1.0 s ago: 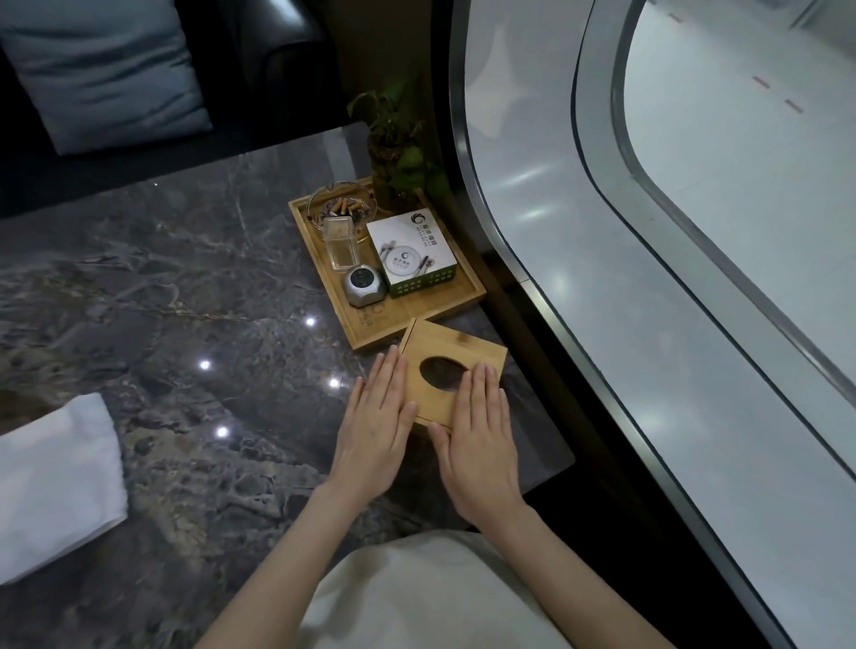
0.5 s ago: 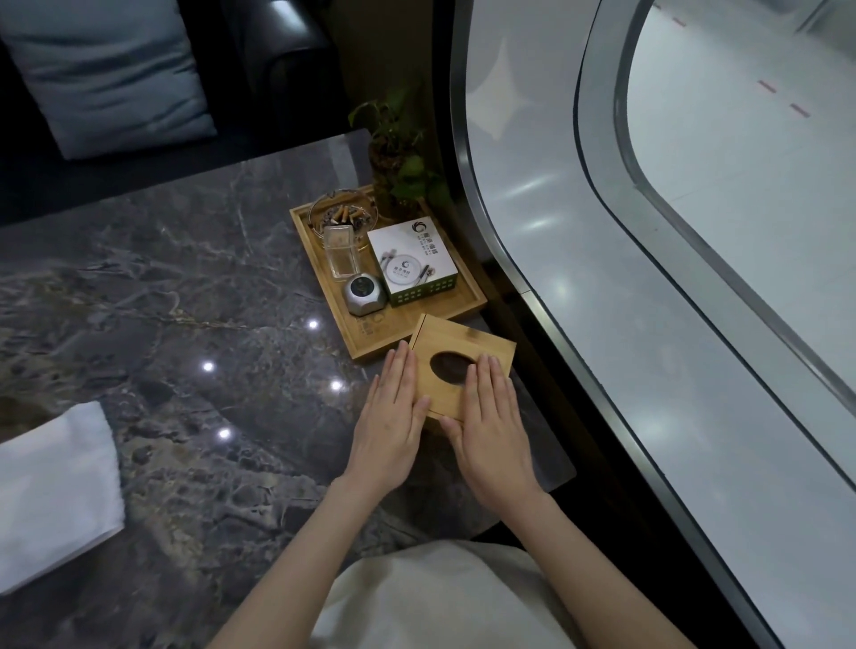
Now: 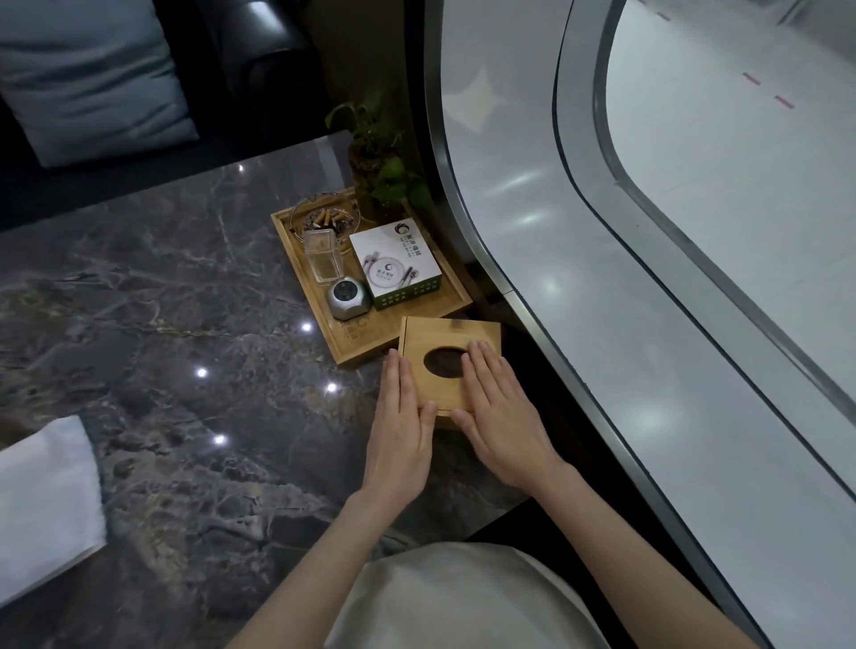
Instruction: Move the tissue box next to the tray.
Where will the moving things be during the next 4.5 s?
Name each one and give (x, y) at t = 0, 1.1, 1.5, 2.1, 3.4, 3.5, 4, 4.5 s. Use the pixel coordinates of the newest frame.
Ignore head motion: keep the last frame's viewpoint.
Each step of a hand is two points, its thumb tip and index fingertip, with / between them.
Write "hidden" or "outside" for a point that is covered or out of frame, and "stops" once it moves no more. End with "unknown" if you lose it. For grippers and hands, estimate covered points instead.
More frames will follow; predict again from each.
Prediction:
wooden tissue box: (448, 365) (454, 365) (453, 364) (454, 363) (446, 363) (448, 358) (453, 351) (455, 347)
left hand: (434, 397)/(402, 352) (420, 397)/(408, 348) (424, 399)/(411, 350) (425, 401)/(409, 352) (430, 421)/(408, 369) (434, 411)/(409, 363) (440, 403)/(416, 356) (448, 401)/(420, 351)
right hand: (450, 403)/(467, 354) (466, 411)/(494, 359) (454, 425)/(488, 369) (460, 428)/(484, 371) (457, 420)/(478, 366) (460, 412)/(480, 360) (465, 400)/(484, 350) (469, 388)/(488, 340)

